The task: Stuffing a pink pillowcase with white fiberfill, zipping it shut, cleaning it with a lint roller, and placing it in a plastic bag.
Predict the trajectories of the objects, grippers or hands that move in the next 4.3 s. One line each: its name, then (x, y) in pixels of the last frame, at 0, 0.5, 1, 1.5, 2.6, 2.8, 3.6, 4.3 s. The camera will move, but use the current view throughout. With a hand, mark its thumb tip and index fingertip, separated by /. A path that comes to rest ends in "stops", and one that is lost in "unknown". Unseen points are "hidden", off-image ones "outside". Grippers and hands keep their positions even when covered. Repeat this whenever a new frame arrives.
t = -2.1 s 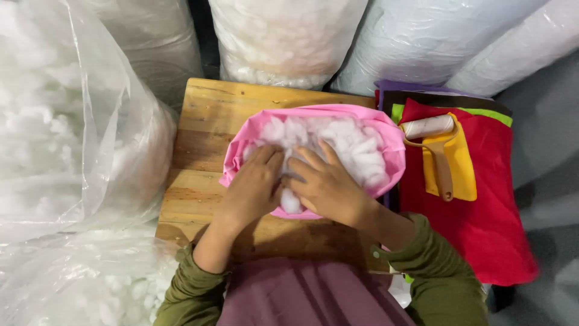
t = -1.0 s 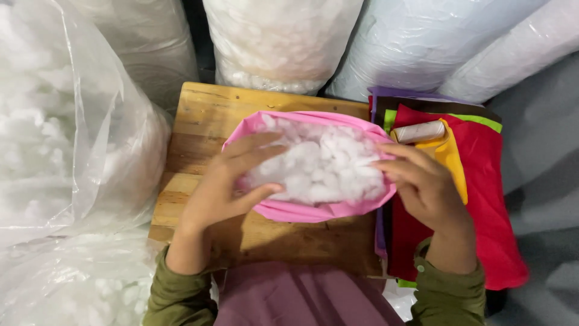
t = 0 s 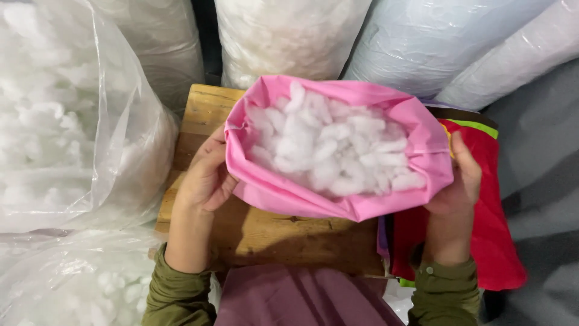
pink pillowcase: (337, 150) (325, 129) (335, 169) (336, 94) (306, 175) (303, 177) (297, 162) (301, 159)
left hand: (236, 151)/(245, 129) (235, 100)/(255, 75) (218, 108)/(243, 82) (145, 34)/outside (327, 200)/(316, 146) (313, 179)/(298, 137) (211, 108)/(196, 90) (257, 134)/(228, 85)
right hand: (447, 126)/(414, 121) (449, 104)/(414, 104) (462, 134)/(435, 130) (553, 75)/(547, 88) (312, 143)/(311, 119) (317, 136)/(317, 107) (378, 106)/(381, 87) (347, 130)/(366, 94)

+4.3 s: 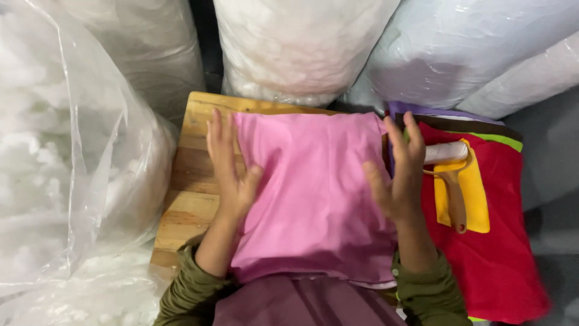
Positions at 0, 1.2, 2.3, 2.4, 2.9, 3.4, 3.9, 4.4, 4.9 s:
pink pillowcase: (314, 195) (317, 194) (318, 202) (320, 197) (315, 197) (315, 205) (322, 190) (330, 153) (299, 186)
left hand: (264, 171)/(230, 111) (291, 165)/(266, 128) (289, 199)/(241, 148) (322, 259)/(276, 176) (315, 185)/(312, 152) (304, 262)/(269, 178) (303, 250)/(282, 211) (280, 307)/(278, 285) (304, 167)/(296, 127)
right hand: (366, 160)/(387, 119) (358, 139)/(360, 120) (410, 181)/(404, 159) (363, 194)/(369, 170) (317, 177)/(313, 153) (374, 205)/(387, 171) (361, 232)/(418, 191) (298, 248)/(271, 233) (302, 189)/(298, 157)

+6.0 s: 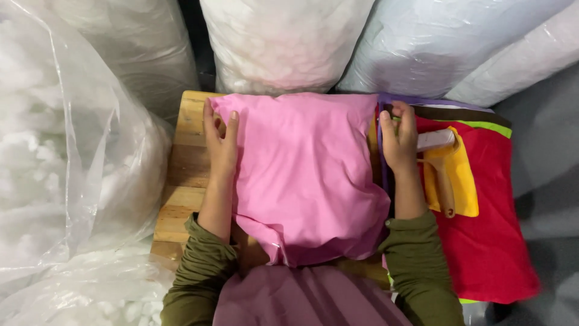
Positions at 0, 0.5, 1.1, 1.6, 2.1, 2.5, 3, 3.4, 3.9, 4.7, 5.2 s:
pink pillowcase: (306, 177) (312, 182) (309, 178) (309, 190) (307, 188) (389, 195) (289, 181) (289, 203) (295, 185) (303, 191) (296, 190)
left hand: (236, 114)/(205, 101) (302, 148)/(283, 107) (259, 127)/(233, 106) (252, 174)/(226, 149) (276, 276)/(233, 201) (290, 249)/(294, 216) (337, 288)/(341, 271) (321, 223)/(333, 180) (297, 161)/(286, 128) (292, 154)/(271, 124) (290, 156)/(273, 123)
right hand: (385, 113)/(394, 104) (327, 140)/(334, 111) (357, 140)/(370, 109) (372, 179)/(391, 145) (359, 263)/(382, 201) (514, 178)/(538, 157) (250, 244)/(231, 248) (292, 190)/(291, 161) (308, 163)/(306, 138) (330, 142)/(334, 113) (302, 170)/(309, 136)

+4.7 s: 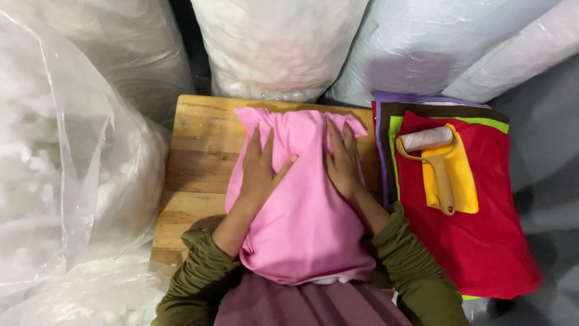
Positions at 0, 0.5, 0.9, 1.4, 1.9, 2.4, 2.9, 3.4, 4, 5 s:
pink pillowcase: (303, 195) (295, 194) (294, 199) (295, 196) (320, 194) (318, 139) (342, 146) (302, 188) (319, 155) (315, 152)
left hand: (290, 158)/(268, 128) (288, 159)/(270, 127) (298, 232)/(298, 229) (336, 292)/(347, 259) (151, 171)/(166, 177) (174, 142)/(185, 52) (204, 164)/(201, 125) (145, 137)/(164, 79) (195, 139)/(156, 70) (209, 118)/(210, 118)
right hand: (328, 144)/(331, 115) (301, 173)/(307, 138) (346, 251)/(341, 225) (357, 265)/(356, 262) (427, 190)/(449, 151) (480, 84)/(476, 94) (496, 92)/(482, 78) (442, 198)/(414, 210) (466, 132)/(480, 128) (439, 102)/(421, 106)

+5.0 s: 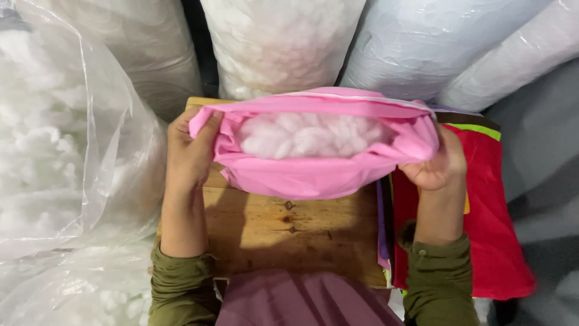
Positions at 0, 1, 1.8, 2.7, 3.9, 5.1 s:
pink pillowcase: (312, 145) (310, 140) (322, 142) (314, 182) (302, 139) (304, 147)
left hand: (218, 112)/(219, 112) (208, 122)/(210, 101) (273, 150)/(278, 123) (274, 156)/(282, 127) (255, 118)/(260, 119) (287, 165)/(298, 130)
right hand: (424, 101)/(407, 103) (429, 106)/(395, 91) (319, 153)/(313, 139) (309, 211)/(285, 192) (331, 139)/(315, 127) (331, 192)/(331, 166)

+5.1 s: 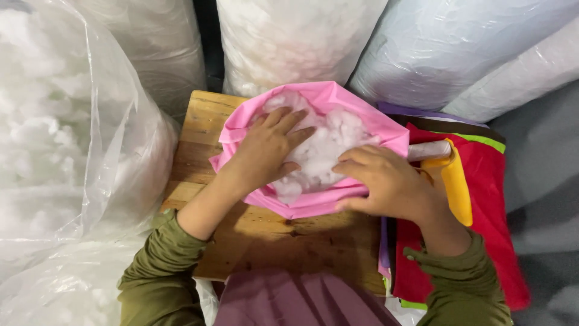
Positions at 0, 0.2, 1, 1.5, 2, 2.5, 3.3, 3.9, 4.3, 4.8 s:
pink pillowcase: (312, 151) (309, 150) (315, 164) stops
handful of white fiberfill: hidden hidden hidden hidden hidden (86, 162) (112, 126) (333, 142) (327, 157) (315, 155)
left hand: (294, 169)/(308, 134) (284, 154)/(295, 133) (285, 220)/(277, 198) (261, 207)/(258, 179) (16, 189)/outside outside (117, 262)/outside (335, 154)/(351, 138) (299, 158)/(311, 131) (291, 170)/(301, 135)
right hand: (339, 200)/(340, 173) (349, 200)/(361, 190) (325, 190)/(325, 184) (314, 198)/(306, 184) (36, 189)/outside (125, 180)/(88, 166) (122, 100)/(112, 64) (327, 157)/(326, 123) (368, 167)/(350, 154) (334, 171)/(343, 140)

